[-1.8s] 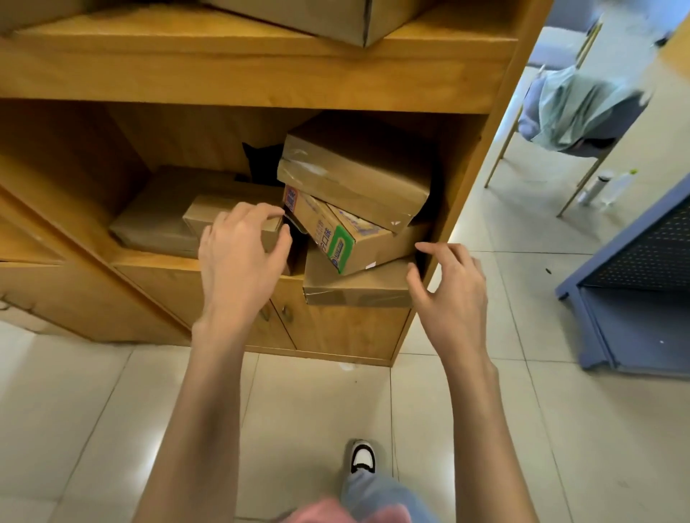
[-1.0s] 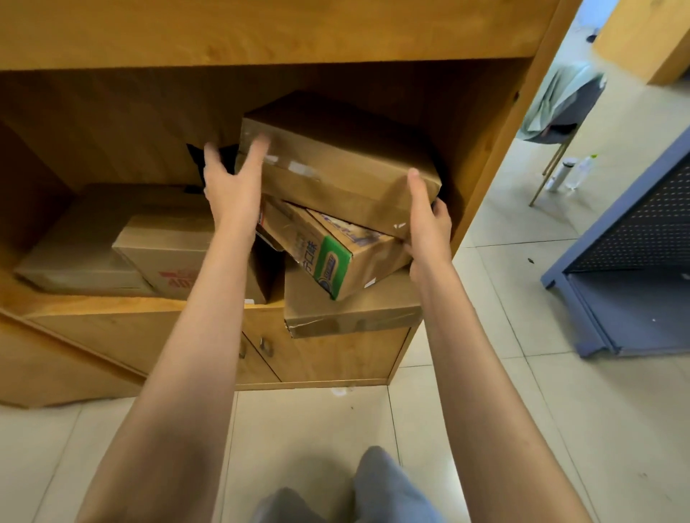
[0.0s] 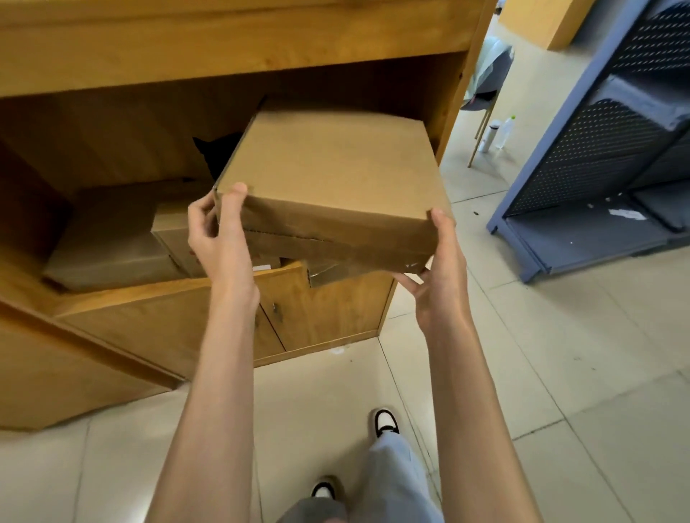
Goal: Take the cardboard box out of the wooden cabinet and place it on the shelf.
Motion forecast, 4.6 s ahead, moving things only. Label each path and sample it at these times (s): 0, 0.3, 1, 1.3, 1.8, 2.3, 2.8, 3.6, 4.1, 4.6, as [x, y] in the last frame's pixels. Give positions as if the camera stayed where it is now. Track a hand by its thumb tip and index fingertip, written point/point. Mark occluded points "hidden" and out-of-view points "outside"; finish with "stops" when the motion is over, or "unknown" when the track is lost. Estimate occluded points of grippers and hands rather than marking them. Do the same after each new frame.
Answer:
flat cardboard box with red-bordered sticker: [332, 185] [361, 232] [516, 240] [499, 151] [502, 174] [509, 199] [622, 96] outside outside outside
left hand: [240, 185]/[231, 192] [260, 235]/[224, 217] [430, 319]/[393, 211] [464, 261]/[356, 184] [435, 245]/[385, 213] [382, 181]/[362, 184] [518, 268]/[430, 179] outside/[621, 197] outside outside
right hand: [431, 208]/[432, 216] [480, 264]/[472, 269] outside/[677, 229] [595, 252]/[591, 259] [586, 266]/[554, 266] [609, 270]/[556, 259] [579, 246]/[535, 239] outside outside outside

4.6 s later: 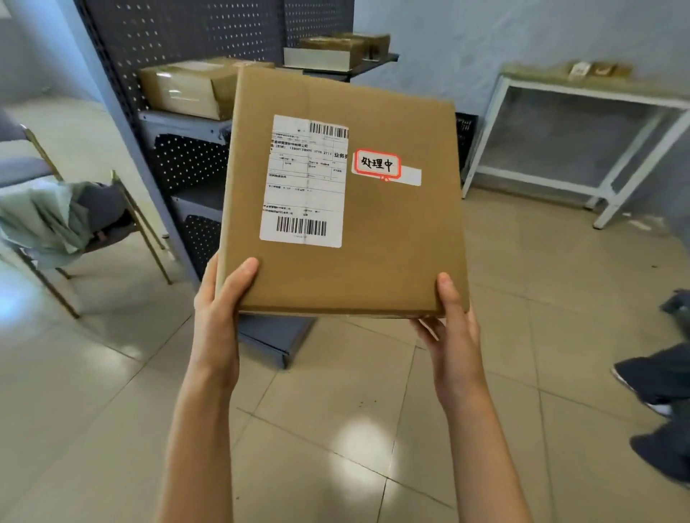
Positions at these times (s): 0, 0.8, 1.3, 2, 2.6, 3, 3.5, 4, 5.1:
flat cardboard box with red-bordered sticker: [345, 194] [429, 95] [429, 71] [417, 44] [399, 18] outside [359, 5] [361, 9] [372, 19]
left hand: [255, 263]/[252, 235] [395, 120]/[379, 120] [401, 89]/[391, 90] [399, 62]/[386, 64] [399, 33]/[372, 38] [373, 14]/[348, 16] [354, 11]/[334, 15] [352, 11]/[339, 16] [384, 61]/[375, 61]
right hand: [438, 279]/[433, 271] [468, 137]/[464, 144] [458, 105]/[455, 108] [441, 71]/[439, 74] [414, 39]/[405, 48] [390, 16]/[378, 22] [369, 12]/[361, 18] [369, 13]/[361, 19] [390, 63]/[386, 59]

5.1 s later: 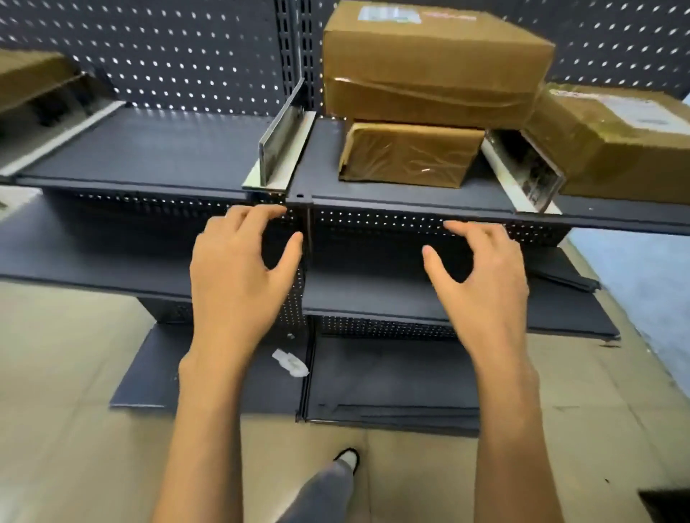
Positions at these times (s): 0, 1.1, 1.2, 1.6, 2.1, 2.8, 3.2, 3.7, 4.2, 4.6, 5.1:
left hand: [296, 232]/[280, 211] outside outside unknown
right hand: [428, 248]/[445, 224] outside outside outside outside outside outside outside outside outside outside

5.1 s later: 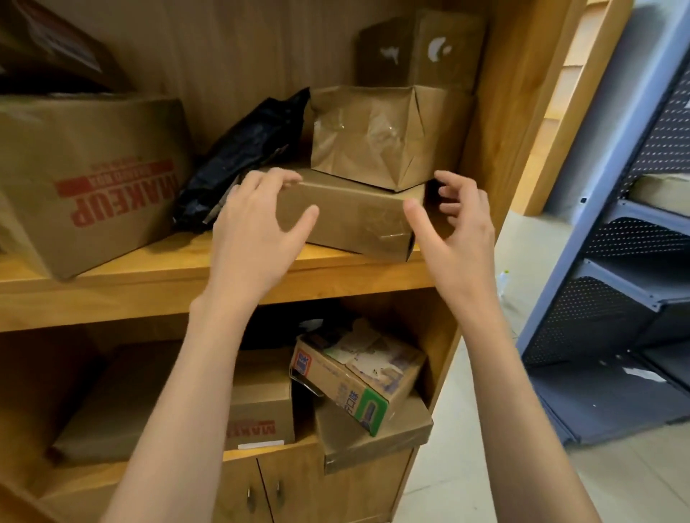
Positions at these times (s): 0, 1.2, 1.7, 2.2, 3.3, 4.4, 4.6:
brown paper-wrapped box with white labels: [388, 136] [394, 131] [389, 96] [384, 90] [435, 149] [379, 68] [307, 55]
left hand: [316, 203]/[300, 174] [364, 71]/[311, 100] [363, 80]/[311, 101] [357, 110]/[316, 118] [370, 172]/[328, 102] [388, 182]/[302, 67] [340, 143]/[158, 85]
right hand: [408, 197]/[433, 171] [440, 80]/[449, 120] [432, 39]/[449, 80] [435, 42]/[451, 64] [571, 68]/[498, 110] [470, 75]/[542, 38] [446, 107]/[501, 97]

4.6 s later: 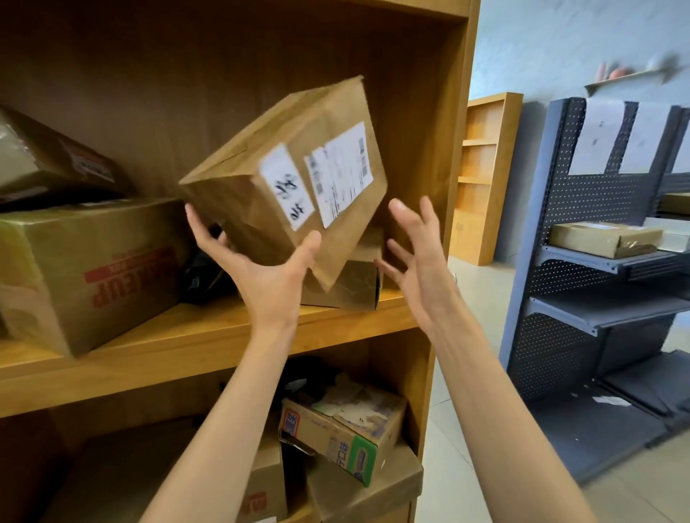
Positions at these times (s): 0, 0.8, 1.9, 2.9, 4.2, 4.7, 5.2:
brown paper-wrapped box with white labels: [293, 181] [325, 212] [344, 232] [611, 239] outside outside outside
left hand: [318, 231]/[194, 203] [260, 257]/[256, 232] [252, 259]/[225, 282] [572, 253]/[559, 256] outside outside outside
right hand: [380, 208]/[417, 193] [368, 225]/[374, 197] [400, 243]/[418, 251] outside outside outside outside

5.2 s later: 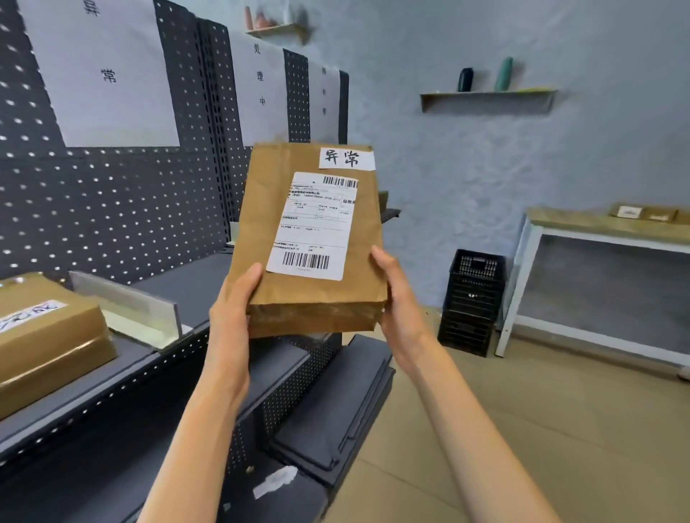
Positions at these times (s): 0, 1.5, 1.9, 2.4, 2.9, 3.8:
brown paper-wrapped box with white labels: [313, 237] [196, 273] [196, 273] [199, 267] [199, 267] hidden
left hand: [255, 263]/[267, 254] [204, 245]/[201, 246] [204, 246]/[202, 247] [212, 228]/[181, 212] outside unknown
right hand: [365, 250]/[358, 243] [235, 236]/[232, 224] [236, 234]/[234, 223] [238, 212]/[233, 196] [21, 423]/outside unknown

